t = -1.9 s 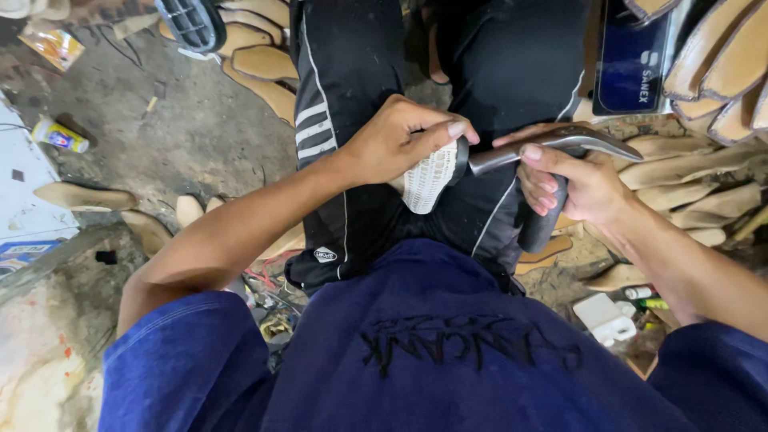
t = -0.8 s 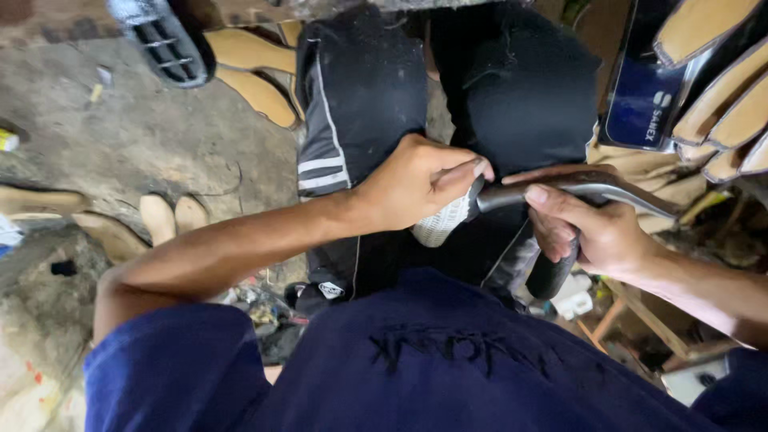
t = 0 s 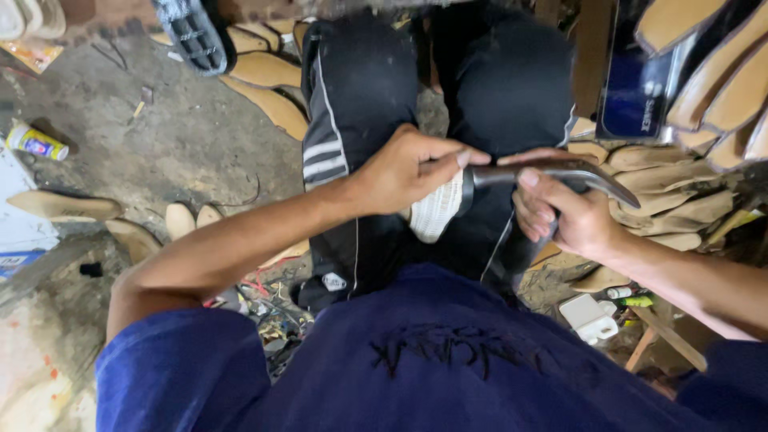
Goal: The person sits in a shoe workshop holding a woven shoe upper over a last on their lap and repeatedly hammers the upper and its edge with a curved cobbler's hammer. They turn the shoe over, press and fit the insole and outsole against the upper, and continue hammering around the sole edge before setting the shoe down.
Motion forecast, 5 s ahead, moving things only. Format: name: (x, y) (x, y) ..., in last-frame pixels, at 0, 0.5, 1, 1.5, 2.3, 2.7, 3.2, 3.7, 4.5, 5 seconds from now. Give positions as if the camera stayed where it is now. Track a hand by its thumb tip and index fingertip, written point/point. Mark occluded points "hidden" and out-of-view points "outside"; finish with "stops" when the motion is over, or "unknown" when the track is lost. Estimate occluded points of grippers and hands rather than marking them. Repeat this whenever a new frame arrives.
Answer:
curved cobbler's hammer: (550, 186) (558, 177) (470, 328) (462, 328) (462, 328) (462, 303) (506, 241) (601, 210) (551, 190) (547, 166)
white woven shoe with black sole: (438, 202) (439, 197) (431, 220) (452, 250) (464, 229) (452, 129) (462, 74) (456, 76) (458, 94) (453, 73)
left hand: (464, 159)/(484, 158) (466, 138)/(489, 124) (409, 157)/(431, 186) (527, 225)/(489, 230) (484, 282)/(516, 259) (388, 127)/(330, 54) (385, 64)/(353, 3) (386, 71)/(355, 13) (418, 99)/(375, 40) (416, 67)/(380, 12)
right hand: (531, 176)/(505, 166) (535, 150)/(508, 142) (473, 301)/(464, 277) (450, 240)/(494, 203) (463, 233)/(499, 184) (466, 281)/(460, 252) (482, 235)/(484, 211) (542, 147)/(558, 128) (487, 151)/(483, 113) (476, 126)/(485, 92)

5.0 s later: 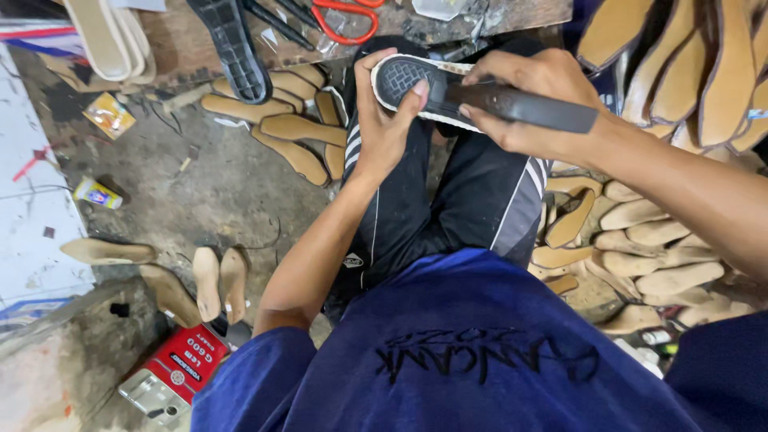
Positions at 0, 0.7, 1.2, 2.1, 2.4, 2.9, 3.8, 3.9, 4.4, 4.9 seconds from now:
curved cobbler's hammer: (522, 106) (522, 107) (488, 118) (591, 131) (541, 145) (586, 111) (536, 150) (513, 124) (708, 196) (624, 238)
white woven shoe with black sole: (450, 91) (465, 83) (461, 83) (457, 92) (460, 93) (463, 91) (462, 96) stops
left hand: (422, 88)/(394, 53) (405, 57)/(384, 29) (399, 66)/(378, 40) (387, 78)/(371, 51) (392, 78)/(374, 50) (393, 72)/(375, 43) (410, 71)/(383, 34) (411, 72)/(388, 37) (368, 58)/(394, 36) (349, 51)/(397, 32)
right hand: (470, 115)/(474, 88) (481, 131)/(482, 97) (460, 136)/(463, 141) (550, 165)/(547, 156) (512, 159)/(519, 149) (557, 147)/(556, 154) (513, 162)/(516, 153) (484, 160)/(499, 140) (516, 158)/(522, 157) (541, 233)/(527, 184)

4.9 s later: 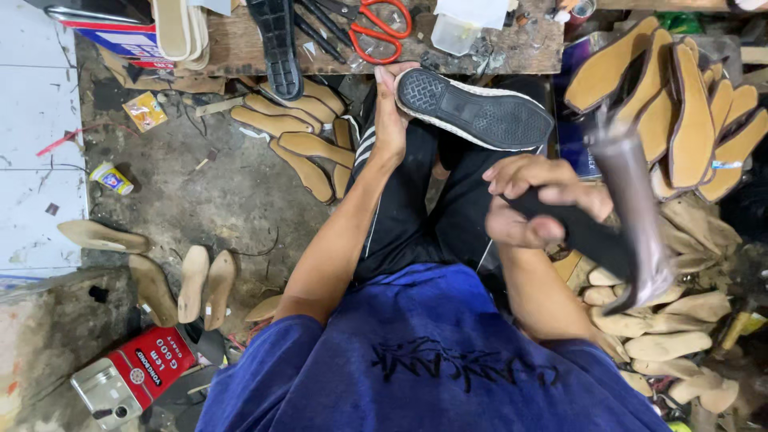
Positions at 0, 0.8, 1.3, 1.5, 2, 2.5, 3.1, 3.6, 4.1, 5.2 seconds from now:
curved cobbler's hammer: (606, 228) (467, 283) (464, 271) (464, 271) (464, 271) (464, 271) (464, 271) (464, 271) (469, 258) (546, 151)
white woven shoe with black sole: (473, 110) (485, 152) (594, 254) outside outside outside outside hidden hidden hidden
white woven shoe upper on last: hidden hidden hidden hidden hidden hidden (751, 37) (464, 134) (437, 167) (434, 173)
left hand: (376, 64)/(418, 58) (382, 109)/(431, 108) (526, 230)/(541, 217) (422, 165)/(428, 145) (399, 171)/(404, 151) (394, 171)/(400, 153) (408, 157)/(412, 138) (471, 102)/(465, 71) (455, 146)/(456, 119) (457, 143)/(459, 115)
right hand: (531, 214)/(520, 173) (538, 248)/(534, 246) (585, 282)/(556, 257) (714, 192)/(723, 172) outside outside (736, 81)/outside (482, 250)/(512, 206) (496, 276)/(495, 246) (525, 148)/(515, 152)

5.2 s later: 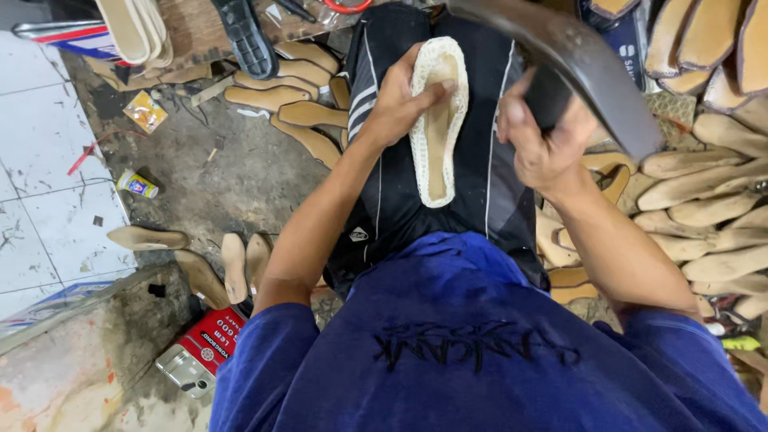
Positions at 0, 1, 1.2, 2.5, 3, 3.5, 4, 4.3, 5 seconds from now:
curved cobbler's hammer: (564, 72) (485, 77) (533, 66) (504, 225) (492, 244) (494, 245) (488, 241) stops
white woven shoe upper on last: (437, 122) (435, 129) (430, 123) (402, 103) (446, 124) (446, 124) (446, 124) (437, 121) (362, 70)
black rubber outsole: (246, 34) (246, 34) (246, 34) (246, 34) outside outside (463, 59) (547, 97) (496, 68)
left hand: (455, 86)/(453, 50) (449, 83)/(448, 46) (434, 84)/(429, 40) (401, 71)/outside outside outside (391, 133)/(397, 104) (435, 75)/(420, 36) (372, 59)/outside
right hand: (535, 76)/(525, 82) (490, 95)/(503, 74) (500, 111)/(502, 116) (516, 218)/(518, 208) (520, 174)/(522, 176) (508, 172)/(514, 170) (469, 149)/(468, 115) (526, 122)/(548, 90) (479, 105)/(485, 79)

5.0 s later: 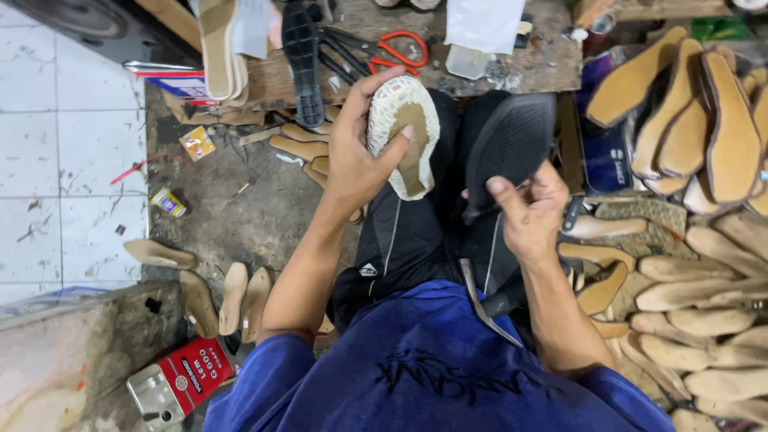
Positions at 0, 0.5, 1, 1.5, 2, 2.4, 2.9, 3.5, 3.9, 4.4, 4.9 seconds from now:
white woven shoe upper on last: (403, 134) (386, 121) (378, 125) (380, 127) (378, 128) (362, 135) (346, 137) (357, 128) (349, 131) (348, 139) (351, 139)
black rubber outsole: (506, 154) (406, 153) (395, 151) (395, 150) (393, 149) (371, 148) (348, 147) (362, 128) (350, 139) stops
left hand: (409, 130)/(397, 74) (414, 127)/(398, 71) (400, 116)/(391, 75) (397, 116)/(390, 80) (389, 116)/(388, 85) (351, 107)/(359, 87) (307, 100)/(320, 82) (312, 63)/(320, 74) (331, 102)/(321, 80) (326, 115)/(318, 93) (360, 138)/(332, 113)
right hand: (490, 178)/(497, 160) (429, 160)/(416, 149) (418, 160)/(410, 151) (414, 161)/(405, 156) (410, 159)/(400, 158) (384, 162)/(384, 167) (374, 169)/(393, 188) (375, 131)/(376, 149) (378, 152)/(394, 169) (374, 158)/(387, 171) (377, 159)/(382, 175)

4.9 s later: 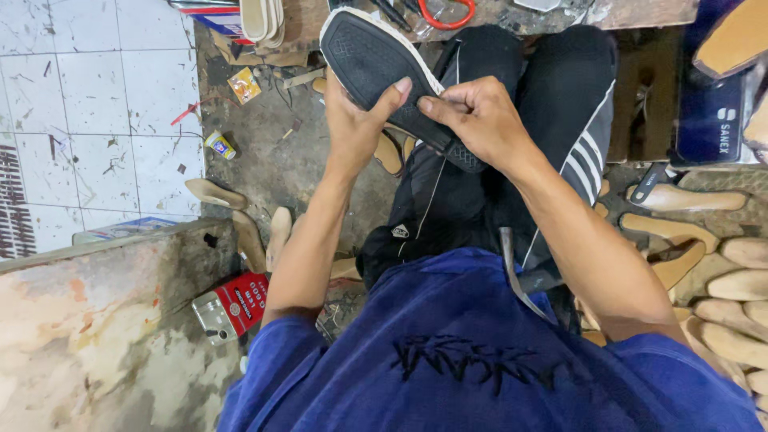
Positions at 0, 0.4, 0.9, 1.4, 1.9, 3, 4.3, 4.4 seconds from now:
white woven shoe upper on last: (394, 84) (496, 89) (514, 197) (518, 198) (517, 193) (508, 206) (573, 120) (566, 117)
black rubber outsole: (396, 90) (499, 109) (517, 224) (518, 216) (518, 205) (515, 220) (567, 166) (561, 160)
left hand: (406, 83)/(375, 51) (462, 106)/(430, 80) (489, 229)/(487, 202) (511, 203)/(502, 172) (515, 194)/(502, 164) (529, 200)/(527, 135) (587, 174)/(614, 127) (581, 165)/(602, 122)
right hand: (424, 109)/(428, 127) (554, 138)/(580, 110) (528, 205)/(592, 154) (529, 210)/(562, 174) (526, 204)/(560, 164) (529, 224)/(564, 128) (579, 167)/(647, 138) (564, 161)/(642, 113)

